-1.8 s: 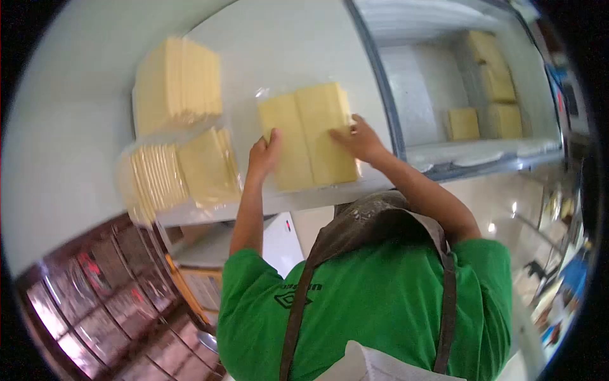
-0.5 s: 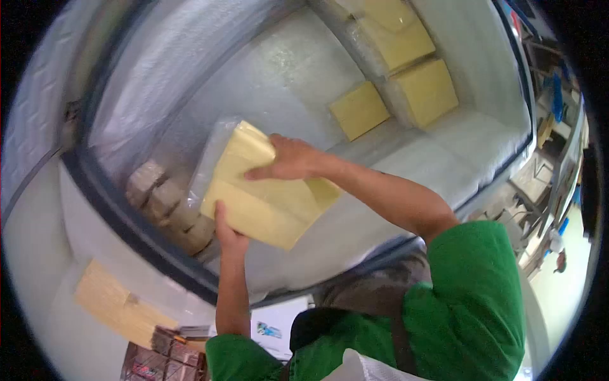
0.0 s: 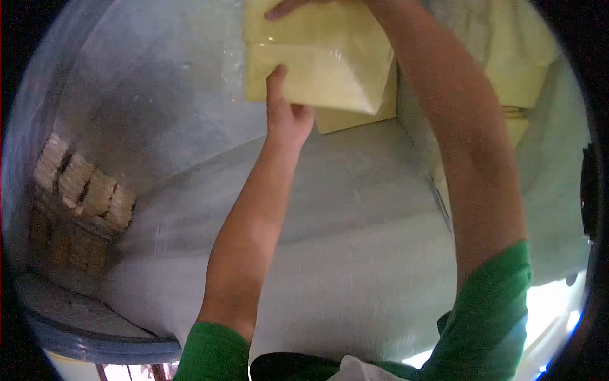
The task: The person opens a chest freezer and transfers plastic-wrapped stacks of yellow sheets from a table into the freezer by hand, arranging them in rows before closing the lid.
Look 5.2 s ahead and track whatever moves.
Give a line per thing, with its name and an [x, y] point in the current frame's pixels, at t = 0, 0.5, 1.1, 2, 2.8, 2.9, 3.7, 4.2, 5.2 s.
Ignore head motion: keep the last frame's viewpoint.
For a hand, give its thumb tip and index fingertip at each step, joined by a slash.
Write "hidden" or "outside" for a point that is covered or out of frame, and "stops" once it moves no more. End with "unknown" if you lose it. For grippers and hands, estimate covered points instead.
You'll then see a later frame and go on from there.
plastic-wrapped stack of yellow sheets: [319, 52] [319, 31] [315, 5] outside stops
plastic-wrapped stack of yellow sheets: hidden hidden hidden hidden hidden hidden [84, 359] [70, 366] [73, 364]
left hand: [280, 64]/[291, 58] [310, 49]/[320, 52] [175, 252]/[200, 243] [178, 323]/[198, 316] [108, 366]/[105, 367] [98, 357]/[96, 359] [88, 355]/[86, 356] unknown
right hand: [277, 20]/[297, 16] outside [335, 12]/[319, 13] outside [279, 371]/[280, 361] [244, 372]/[242, 364] outside [78, 375]/[71, 367] unknown

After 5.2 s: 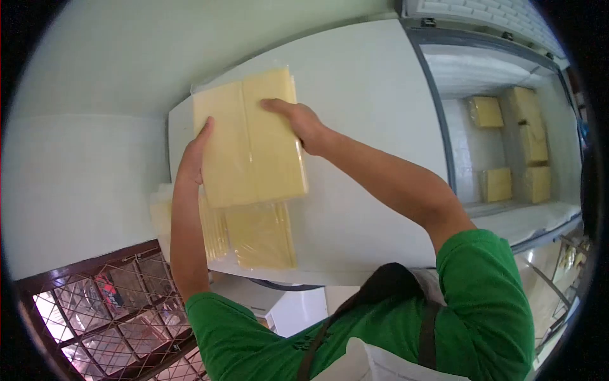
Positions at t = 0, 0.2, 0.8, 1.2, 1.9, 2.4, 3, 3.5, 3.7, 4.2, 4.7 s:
plastic-wrapped stack of yellow sheets: [250, 140] [340, 178] [518, 202] [513, 155] [492, 148] stops
plastic-wrapped stack of yellow sheets: [181, 235] [181, 235] [181, 235] [181, 235] [181, 235] [181, 235] [181, 235] [181, 235] [181, 235] [181, 235] [178, 221]
left hand: [209, 118]/[225, 121] [298, 157]/[311, 157] [510, 187]/[500, 185] [504, 157]/[499, 161] [497, 145]/[498, 148] [485, 144]/[479, 136] [486, 137]/[479, 128] [512, 132]/[505, 127] [519, 156]/[516, 153] [208, 247]/[193, 246] [161, 235]/[155, 241]
right hand: [264, 101]/[266, 113] [365, 143]/[352, 151] [535, 191]/[522, 186] [515, 146]/[509, 145] [484, 137]/[481, 133] [496, 153]/[500, 155] [494, 154]/[492, 159] [509, 162]/[504, 164] [520, 161]/[516, 164] [485, 204]/[483, 197] [470, 203]/[469, 199]

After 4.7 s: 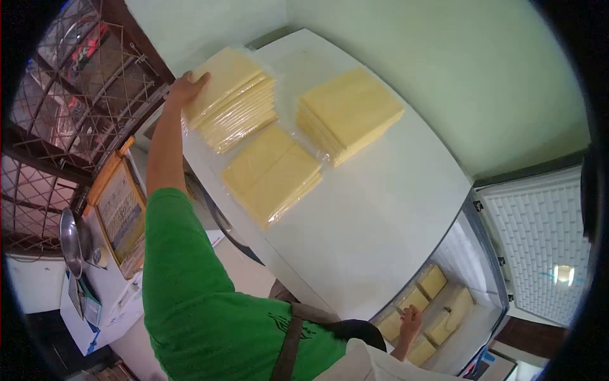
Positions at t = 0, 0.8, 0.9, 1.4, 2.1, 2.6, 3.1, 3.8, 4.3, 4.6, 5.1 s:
plastic-wrapped stack of yellow sheets: [224, 86] [224, 100] [229, 101] [278, 216] [408, 331] [411, 312] [385, 299] [377, 302] [374, 305] [375, 305] [382, 310]
left hand: [208, 74]/[188, 69] [222, 74]/[217, 83] [226, 79]/[223, 85] [264, 190]/[257, 187] [415, 326]/[406, 316] [416, 312]/[408, 309] [385, 300]/[381, 299] [378, 283]/[372, 279] [378, 286]/[373, 284] [380, 286]/[375, 281] [421, 296]/[416, 293]
right hand: [410, 307]/[409, 305] [249, 115]/[256, 124] [246, 102]/[254, 105] [315, 212]/[312, 205] [432, 345]/[429, 333] [426, 314]/[423, 311] [395, 294]/[392, 291] [389, 294]/[392, 293] [390, 298]/[391, 300] [387, 303]/[389, 300] [403, 331]/[402, 328]

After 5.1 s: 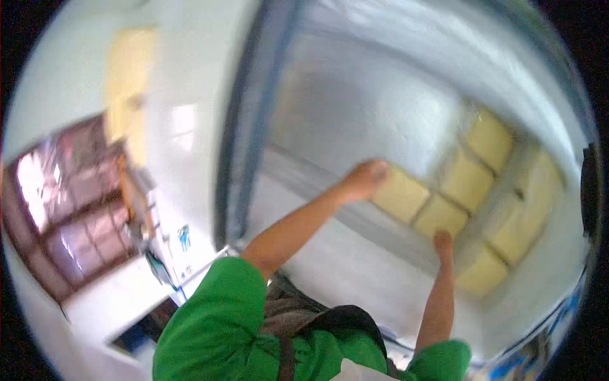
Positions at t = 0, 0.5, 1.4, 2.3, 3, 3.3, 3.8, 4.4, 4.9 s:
plastic-wrapped stack of yellow sheets: hidden [73, 159] [71, 124] [72, 87] [79, 83] [64, 120] [87, 241] [376, 262] [426, 140]
left hand: [386, 170]/[382, 165] [130, 152]/[124, 148] [84, 116]/[84, 115] [96, 64]/[102, 60] [95, 54]/[112, 49] [87, 89]/[102, 79] [131, 205]/[146, 182] [349, 220]/[349, 204] [410, 150]/[406, 150]
right hand: [434, 235]/[435, 230] [433, 257]/[440, 251] [120, 169]/[125, 158] [95, 74]/[105, 55] [94, 64]/[120, 58] [102, 89]/[120, 82] [156, 249]/[184, 231] [397, 258]/[406, 238] [429, 142]/[429, 142]

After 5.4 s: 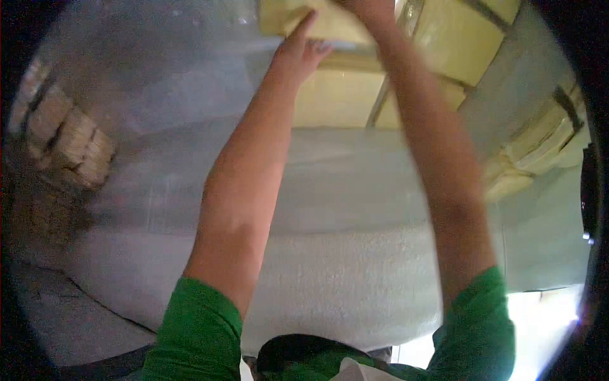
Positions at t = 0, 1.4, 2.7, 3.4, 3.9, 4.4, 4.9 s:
plastic-wrapped stack of yellow sheets: [319, 17] outside hidden hidden hidden hidden hidden

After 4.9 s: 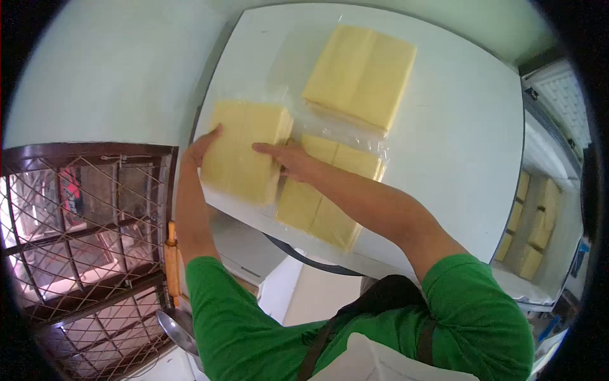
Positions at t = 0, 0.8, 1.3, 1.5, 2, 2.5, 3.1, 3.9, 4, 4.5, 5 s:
plastic-wrapped stack of yellow sheets: [243, 150] [493, 239] [527, 240] [516, 230] [495, 206] stops
left hand: [221, 120]/[232, 129] [480, 226]/[461, 215] [524, 231]/[515, 229] [515, 226]/[507, 226] [495, 208]/[490, 209] unknown
right hand: [254, 143]/[262, 138] [513, 253]/[503, 229] [537, 245]/[533, 234] [525, 232]/[520, 222] [499, 201]/[498, 200] unknown

